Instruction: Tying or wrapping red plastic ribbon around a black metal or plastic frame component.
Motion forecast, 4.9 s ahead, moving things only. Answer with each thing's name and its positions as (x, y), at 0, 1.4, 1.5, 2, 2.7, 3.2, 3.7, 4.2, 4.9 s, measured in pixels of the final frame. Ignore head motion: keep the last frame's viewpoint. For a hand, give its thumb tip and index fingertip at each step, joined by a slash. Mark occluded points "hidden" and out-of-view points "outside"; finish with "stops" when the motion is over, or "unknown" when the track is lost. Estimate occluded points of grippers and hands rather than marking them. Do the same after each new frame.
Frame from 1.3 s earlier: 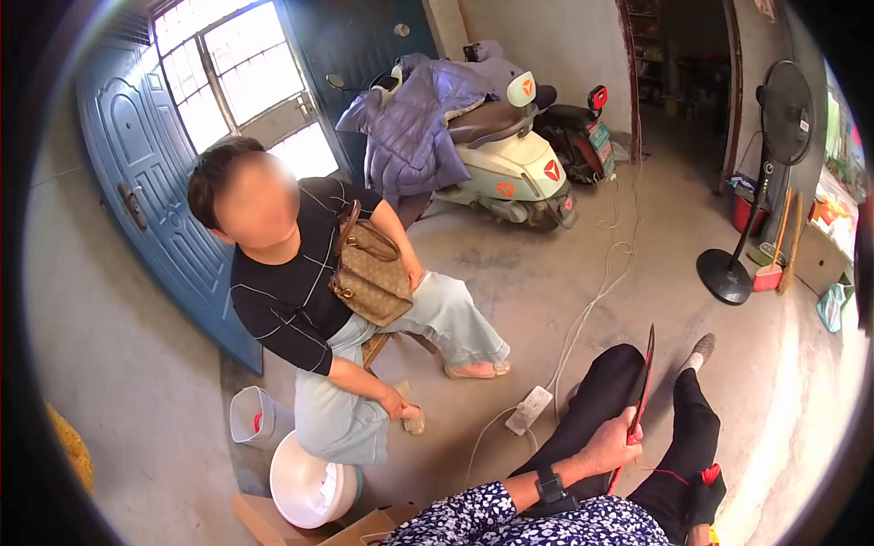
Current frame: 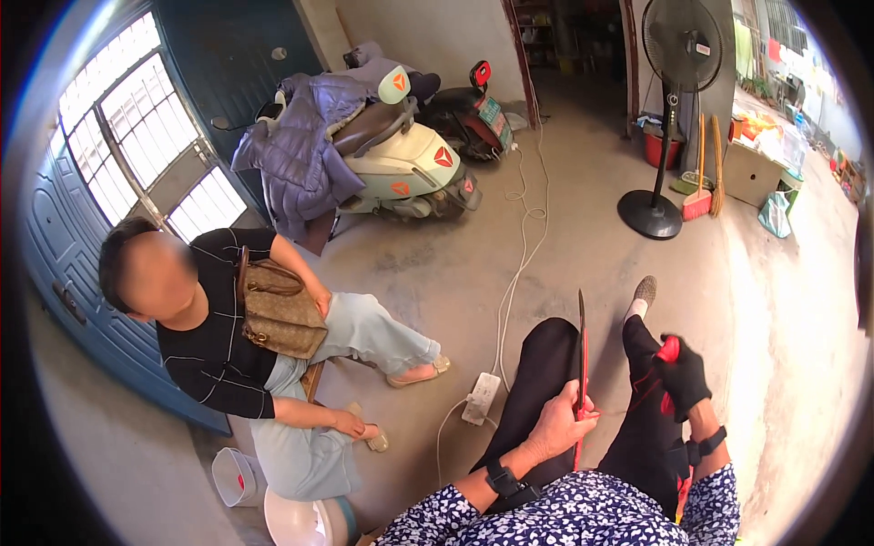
black frame partly wrapped in red ribbon: (583, 378) (597, 370) (588, 381) (596, 385) (624, 399) (598, 382) stops
bundle of red plastic ribbon: (668, 362) (704, 418) (717, 410) (735, 347) (605, 332) (547, 367) (545, 372) (519, 339) (631, 359)
left hand: (594, 416)/(586, 389) (588, 406)/(569, 360) (594, 407)/(583, 371) (609, 406)/(591, 368) (578, 363)/(594, 368) (544, 367)/(555, 365) (549, 383)/(549, 364) (535, 359)/(532, 338) (584, 390)/(586, 385)
right hand: (657, 362)/(663, 341) (700, 399)/(696, 401) (720, 393)/(717, 396) (739, 328)/(735, 321) (623, 366)/(613, 340) (604, 397)/(601, 383) (608, 414)/(611, 405) (635, 359)/(637, 344) (639, 361)/(629, 360)

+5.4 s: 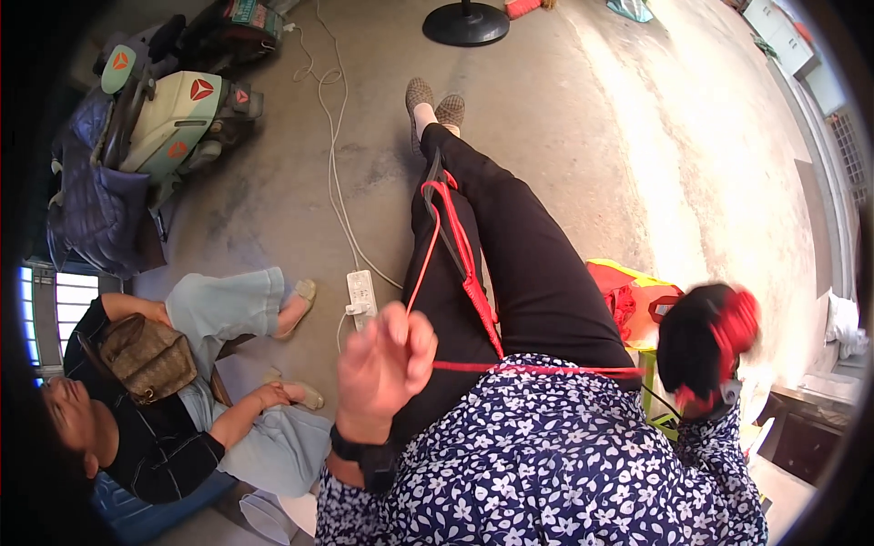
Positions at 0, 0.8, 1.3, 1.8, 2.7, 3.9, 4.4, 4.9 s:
black frame partly wrapped in red ribbon: (462, 262) (443, 260) (441, 255) (450, 259) (450, 259) (450, 259) (446, 266) (446, 257)
bundle of red plastic ribbon: (731, 334) (473, 282) (474, 274) (551, 250) (392, 247) (277, 387) (432, 298) (383, 257)
left hand: (352, 322)/(388, 340) (409, 298)/(397, 274) (438, 315)/(439, 294) (387, 352)/(407, 332) (366, 245)/(385, 236) (272, 375)/(256, 352) (452, 291)/(433, 274) (385, 276)/(384, 248)
right hand: (707, 277)/(654, 285) (462, 301)/(454, 283) (458, 314)/(451, 272) (555, 215)/(538, 220) (497, 281)/(483, 234) (519, 354)/(495, 354) (551, 373)/(535, 399) (474, 255)/(461, 224)

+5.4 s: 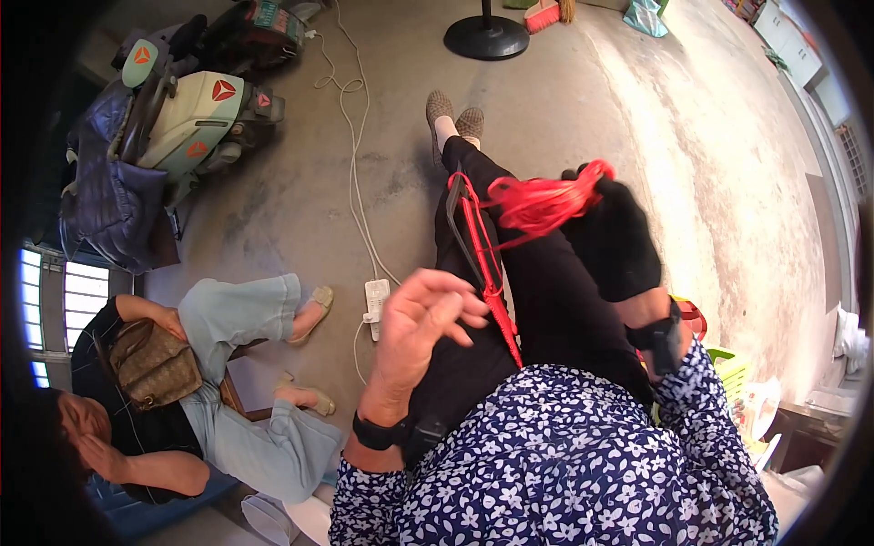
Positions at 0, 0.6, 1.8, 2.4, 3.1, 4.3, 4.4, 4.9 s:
bundle of red plastic ribbon: (549, 199) (524, 326) (515, 329) (518, 335) (520, 328) (530, 320) (538, 323) (463, 241)
left hand: (453, 294)/(461, 282) (384, 378)/(409, 369) (438, 272)/(419, 227) (457, 294)/(440, 263) (410, 364)/(422, 354) (372, 379)/(383, 397) (355, 384)/(370, 394) (449, 275)/(450, 256)
right hand: (593, 196)/(569, 186) (497, 316)/(497, 292) (488, 320)/(491, 294) (489, 326)/(490, 300) (488, 323)/(484, 285) (497, 305)/(499, 277) (511, 287)/(515, 264) (461, 240)/(476, 223)

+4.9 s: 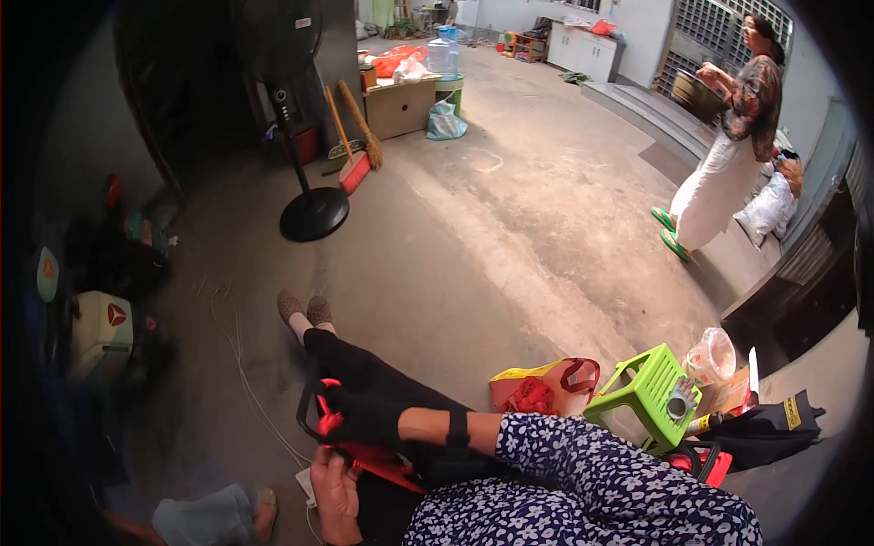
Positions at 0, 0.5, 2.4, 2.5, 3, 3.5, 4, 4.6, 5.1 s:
black frame partly wrapped in red ribbon: (352, 448) (338, 458) (331, 451) (331, 451) (331, 451) (343, 446) (337, 453) stops
bundle of red plastic ribbon: (332, 425) (307, 461) (342, 450) (349, 447) (530, 485) (379, 458) (425, 390) (286, 464) (276, 536)
left hand: (335, 453)/(330, 438) (297, 465)/(297, 445) (348, 464)/(337, 452) (357, 460)/(345, 447) (296, 472)/(321, 474) (364, 541)/(376, 538) (296, 507)/(290, 473) (253, 473)/(264, 454) (246, 515)/(258, 514)
right hand: (329, 425)/(336, 406) (356, 440)/(345, 426) (366, 450)/(343, 432) (369, 442)/(349, 424) (504, 481)/(464, 482) (376, 478)/(372, 456) (386, 377)/(396, 374) (353, 433)/(331, 385) (424, 503)/(422, 500)

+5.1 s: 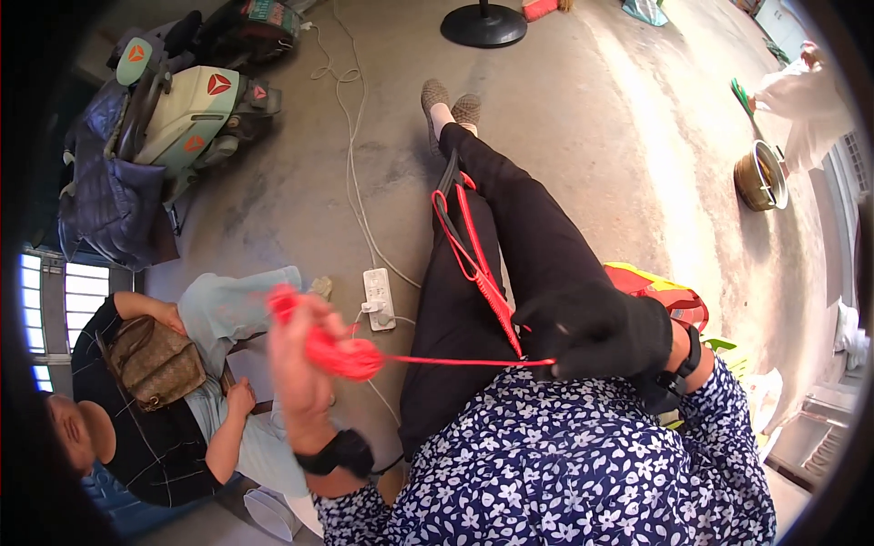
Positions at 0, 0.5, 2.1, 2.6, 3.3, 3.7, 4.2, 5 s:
black frame partly wrapped in red ribbon: (478, 259) (478, 259) (482, 262) (483, 258) (483, 258) (480, 260) (467, 246) (463, 252)
bundle of red plastic ribbon: (325, 341) (430, 264) (456, 287) (363, 246) (590, 267) (533, 303) (486, 290) (487, 300)
left hand: (300, 303)/(316, 305) (445, 234)/(440, 234) (485, 286)/(476, 260) (380, 263)/(370, 233) (462, 288)/(480, 275) (372, 349)/(404, 333) (391, 335)/(398, 333) (371, 398)/(382, 395)
right hand: (553, 369)/(549, 363) (522, 373)/(505, 362) (604, 398)/(569, 395) (560, 212)/(553, 178) (634, 229)/(586, 228) (519, 315)/(515, 285) (484, 309)/(477, 263) (490, 317)/(483, 274)

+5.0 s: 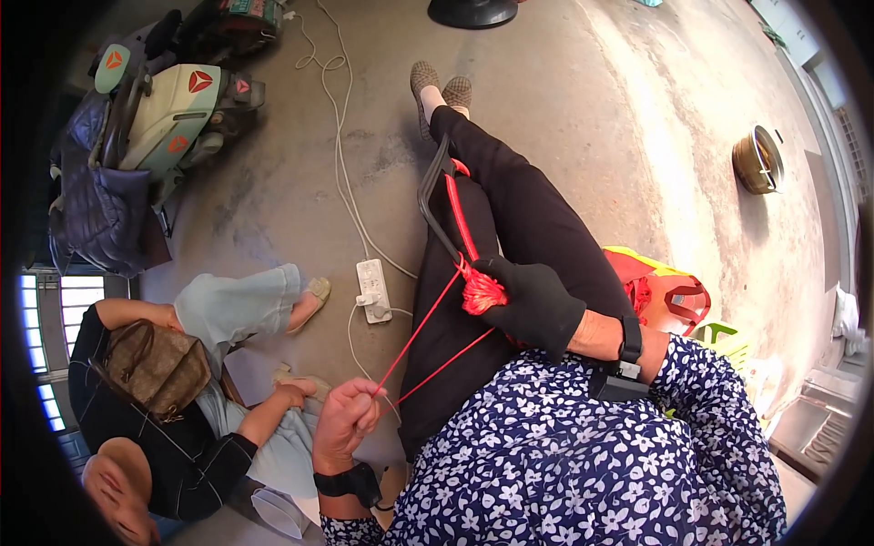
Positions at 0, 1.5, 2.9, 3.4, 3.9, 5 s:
black frame partly wrapped in red ribbon: (457, 243) (451, 231) (473, 252) stops
bundle of red plastic ribbon: (483, 292) (381, 282) (405, 268) (491, 225) (627, 282) (468, 216)
left hand: (368, 397)/(380, 393) (360, 242)/(376, 240) (415, 276)/(391, 243) (437, 251)/(425, 222) (370, 309)/(406, 330) (441, 248)/(447, 224)
right hand: (487, 310)/(479, 265) (474, 235)/(476, 215) (553, 206)/(518, 168) (522, 235)/(516, 211) (607, 257)/(584, 242) (494, 234)/(485, 200)

